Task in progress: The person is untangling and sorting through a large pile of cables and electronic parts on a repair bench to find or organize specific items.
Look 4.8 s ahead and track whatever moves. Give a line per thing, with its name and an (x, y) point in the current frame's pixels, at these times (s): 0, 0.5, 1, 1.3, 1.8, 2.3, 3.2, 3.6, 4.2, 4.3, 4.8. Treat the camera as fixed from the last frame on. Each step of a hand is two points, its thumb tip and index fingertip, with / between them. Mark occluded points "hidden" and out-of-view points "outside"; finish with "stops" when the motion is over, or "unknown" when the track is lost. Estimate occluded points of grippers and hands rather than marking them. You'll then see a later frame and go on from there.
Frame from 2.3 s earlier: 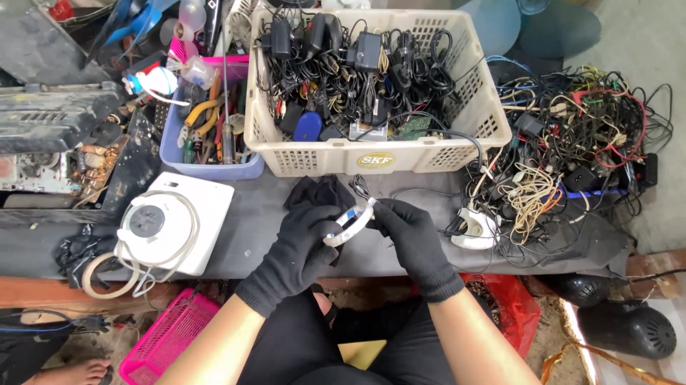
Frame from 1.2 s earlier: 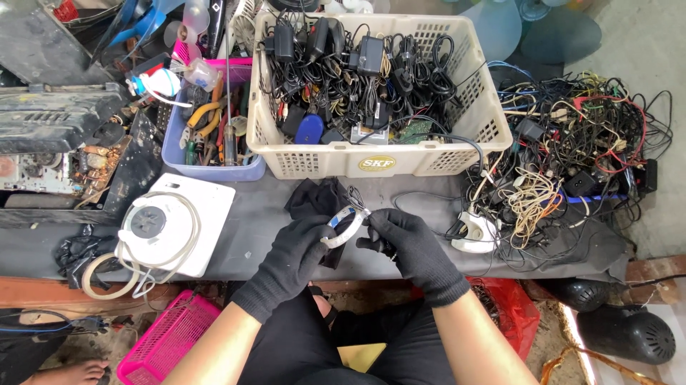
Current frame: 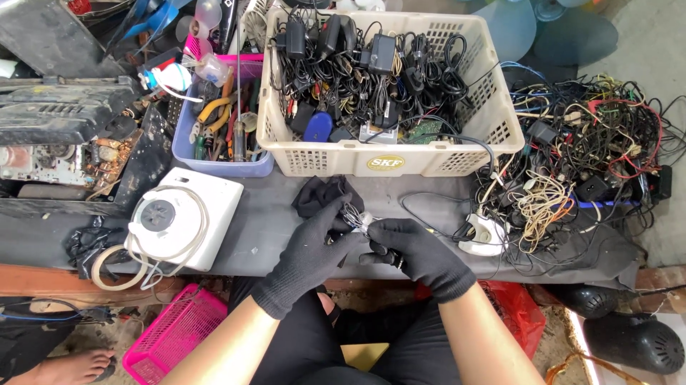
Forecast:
white tape roll with blue print: (362, 224) (361, 227) (352, 273) (361, 259) (380, 201) (377, 175) (378, 176) (386, 173) (383, 180) stops
small coiled black cable bundle: (358, 222) (357, 237) (364, 244) (369, 237) (389, 174) (391, 142) (394, 138) (386, 138) (391, 136) (391, 136) (384, 137)
yellow utility knife: (430, 230) (430, 230) (430, 230) (430, 230) (430, 230) (430, 230) (430, 230) (430, 230) (430, 230) (430, 230) (405, 207)
left hand: (356, 234)/(349, 193) (358, 240)/(367, 212) (359, 242)/(366, 233) (370, 237)/(373, 225) (382, 180)/(382, 170) (385, 141)/(388, 134) (388, 140)/(389, 136) (387, 139)/(385, 135) (382, 140)/(391, 131) (380, 140)/(389, 131) (379, 143)/(385, 130)
right hand: (365, 230)/(362, 242) (363, 242)/(362, 252) (365, 242)/(368, 255) (372, 231)/(371, 246) (437, 186)/(410, 181) (364, 192)/(374, 176) (361, 182)/(365, 177) (376, 169)/(378, 172) (365, 177)/(373, 175) (364, 182)/(376, 174) (390, 225)/(392, 210)

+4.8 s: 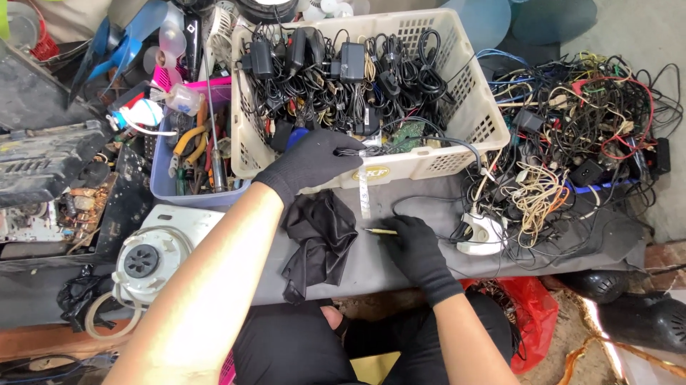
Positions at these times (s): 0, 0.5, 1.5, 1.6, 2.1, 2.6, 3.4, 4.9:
small coiled black cable bundle: (362, 151) (362, 152) (364, 152) (363, 153) (363, 152) (363, 153) (363, 151) (352, 130)
yellow utility knife: (386, 232) (387, 231) (398, 183) (390, 177) (375, 157) (375, 156) (388, 159) (373, 223)
left hand: (357, 158)/(363, 143) (363, 162)/(365, 146) (355, 158)/(369, 145) (356, 157)/(369, 145) (351, 154)/(365, 149) (351, 156)/(367, 149) (350, 149)/(364, 143) (340, 122)/(349, 121)
right hand: (383, 235)/(384, 219) (384, 235)/(384, 224) (392, 193)/(389, 177) (390, 188)/(384, 168) (384, 172)/(373, 163) (387, 166)/(377, 166) (395, 172)/(392, 159) (373, 229)/(375, 219)

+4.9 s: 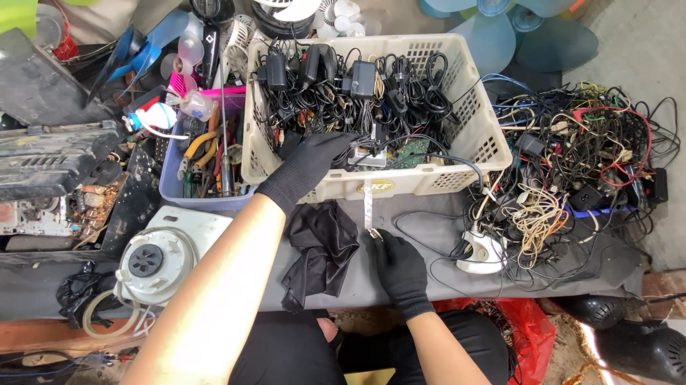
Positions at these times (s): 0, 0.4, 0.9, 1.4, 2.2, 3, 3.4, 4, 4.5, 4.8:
small coiled black cable bundle: (362, 143) (364, 142) (366, 145) (381, 129) (327, 151) hidden hidden hidden hidden hidden
left hand: (351, 135)/(359, 135) (352, 143)/(355, 133) (358, 144)/(361, 137) (388, 138)/(392, 126) (324, 152)/(327, 153) (299, 169)/(288, 182) (302, 171)/(291, 184) (275, 212)/(269, 194) (287, 239)/(282, 216) (288, 239)/(283, 216)

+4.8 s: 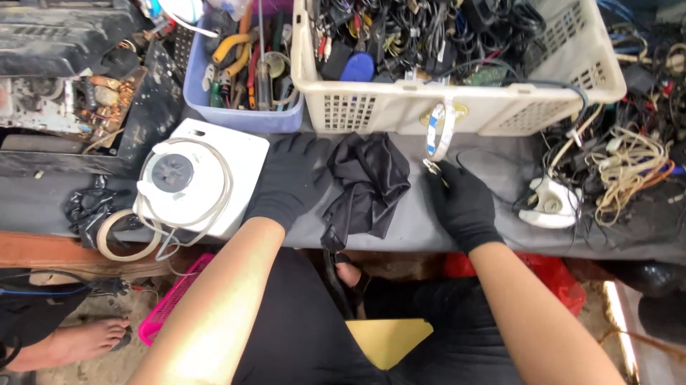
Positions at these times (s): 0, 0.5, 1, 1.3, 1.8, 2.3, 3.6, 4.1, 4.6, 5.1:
yellow utility knife: (436, 172) (430, 178) (408, 186) (415, 191) (418, 174) (451, 186) stops
tangled white earphones: (629, 169) (629, 169) (629, 169) (629, 169) (629, 169) (644, 140) (641, 117) (632, 78) (603, 58) (626, 83)
left hand: (328, 172)/(324, 144) (326, 170)/(325, 144) (326, 168)/(328, 138) (322, 168)/(326, 138) (322, 170)/(323, 140) (319, 166)/(323, 140) (681, 164)/outside outside (661, 15)/(659, 34) outside
right hand: (428, 174)/(434, 167) (426, 181)/(430, 159) (413, 164)/(420, 183) (415, 172)/(422, 177) (443, 184)/(438, 178) (679, 134)/(661, 139) outside outside (675, 129)/(624, 135) (630, 129)/(616, 117)

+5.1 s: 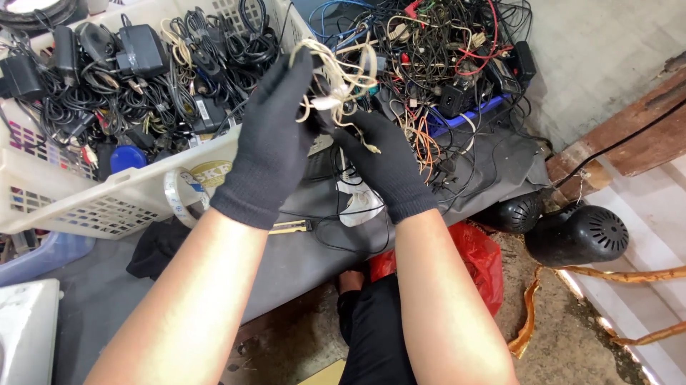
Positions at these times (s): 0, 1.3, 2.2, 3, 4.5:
tangled white earphones: (338, 82) (331, 111) (328, 107) (214, 188) (80, 258)
left hand: (303, 55)/(316, 57) (306, 102)/(312, 112) (288, 101)/(299, 109) (143, 159)/(168, 189) outside/(6, 270)
right hand: (335, 130)/(333, 119) (362, 120)/(360, 117) (358, 119)/(351, 121) (245, 223)/(244, 206) (251, 231)/(244, 216)

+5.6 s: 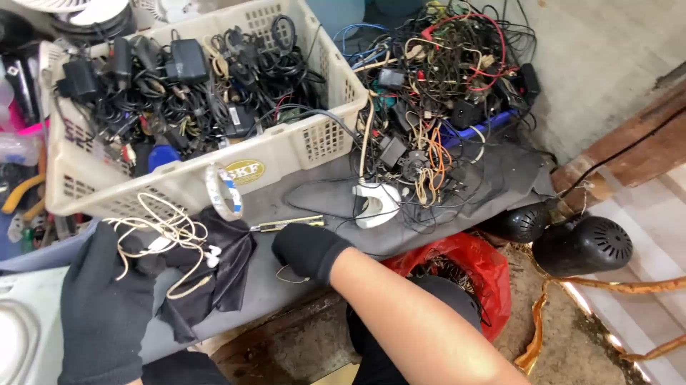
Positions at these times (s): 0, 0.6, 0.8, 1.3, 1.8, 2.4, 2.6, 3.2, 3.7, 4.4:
tangled white earphones: (164, 235) (168, 233) (165, 235) (186, 239) (182, 260) (157, 252) (131, 256) (102, 259) (121, 250) (121, 256)
short beige cable scrap: (288, 278) (293, 287) (292, 264) hidden hidden hidden hidden hidden hidden hidden
left hand: (112, 225)/(124, 232) (132, 244)/(115, 228) (140, 245)/(132, 238) (142, 225)/(152, 244) (146, 240)/(165, 231) (146, 230)/(142, 206) (122, 229)/(129, 219) (85, 233)/(103, 239) (92, 232)/(101, 228) (63, 238)/(79, 232)
right hand: (287, 266)/(290, 267) (291, 276)/(291, 272) (284, 253)/(298, 258) (399, 130)/(399, 99) (190, 249)/(175, 201) (154, 227)/(159, 230) (109, 255)/(129, 260) (136, 225)/(134, 230) (187, 199)/(128, 217) (192, 176)/(121, 189)

